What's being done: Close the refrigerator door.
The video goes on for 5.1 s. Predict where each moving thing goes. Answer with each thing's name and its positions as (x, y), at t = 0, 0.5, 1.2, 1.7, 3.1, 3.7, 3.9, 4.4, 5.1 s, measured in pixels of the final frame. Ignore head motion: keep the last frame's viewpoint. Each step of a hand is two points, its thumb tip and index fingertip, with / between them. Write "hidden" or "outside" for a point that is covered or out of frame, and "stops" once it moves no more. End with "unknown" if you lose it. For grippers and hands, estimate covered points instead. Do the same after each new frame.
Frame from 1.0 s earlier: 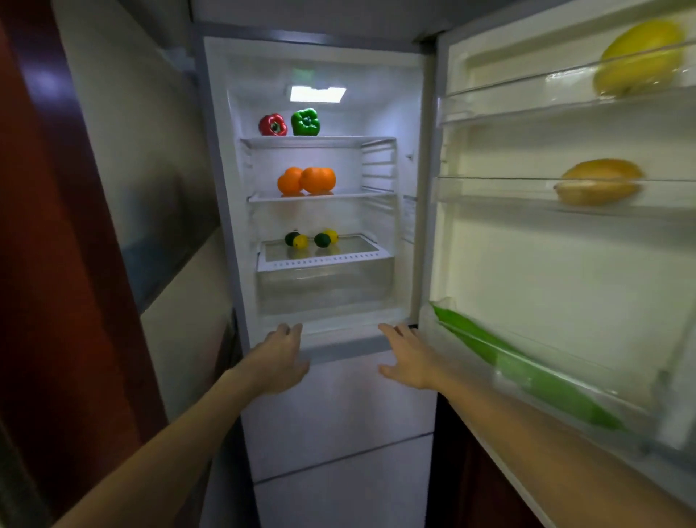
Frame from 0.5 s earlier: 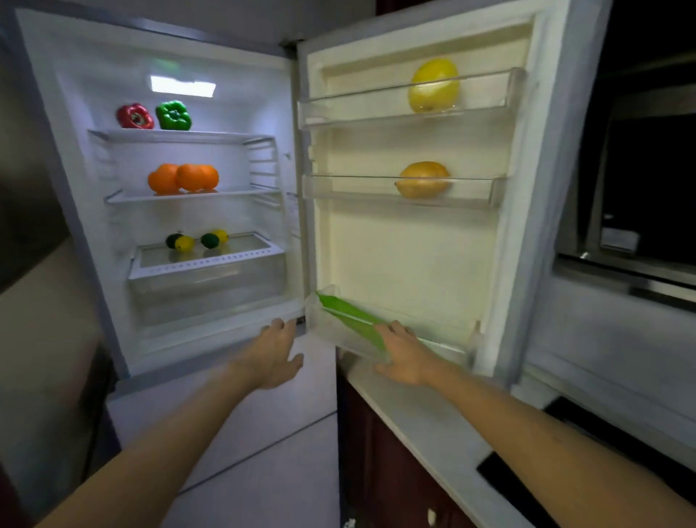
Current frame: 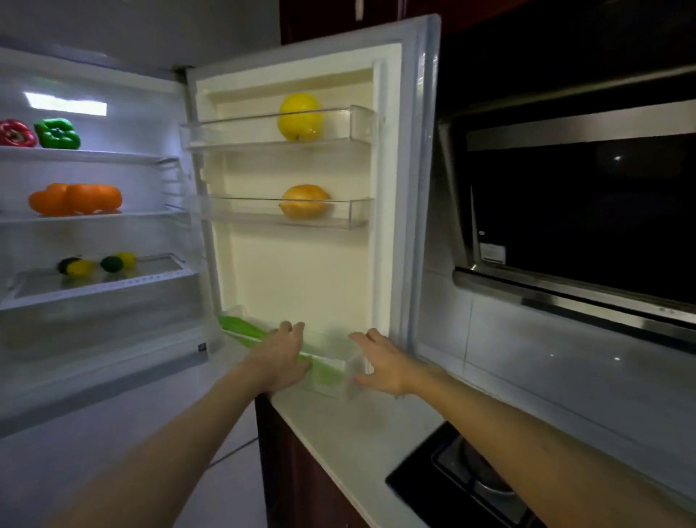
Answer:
white upper refrigerator door: (304, 223) (304, 223) (315, 220) (306, 225) (151, 232) (109, 225) (105, 217) (124, 214) (121, 213)
left hand: (311, 358)/(300, 327) (374, 321)/(361, 280) (390, 313)/(375, 268) (376, 298)/(358, 245) (112, 272)/outside outside outside outside outside
right hand: (352, 376)/(351, 334) (425, 311)/(428, 272) (416, 290)/(422, 264) (410, 254)/(408, 220) (47, 128)/(29, 43) outside outside outside outside

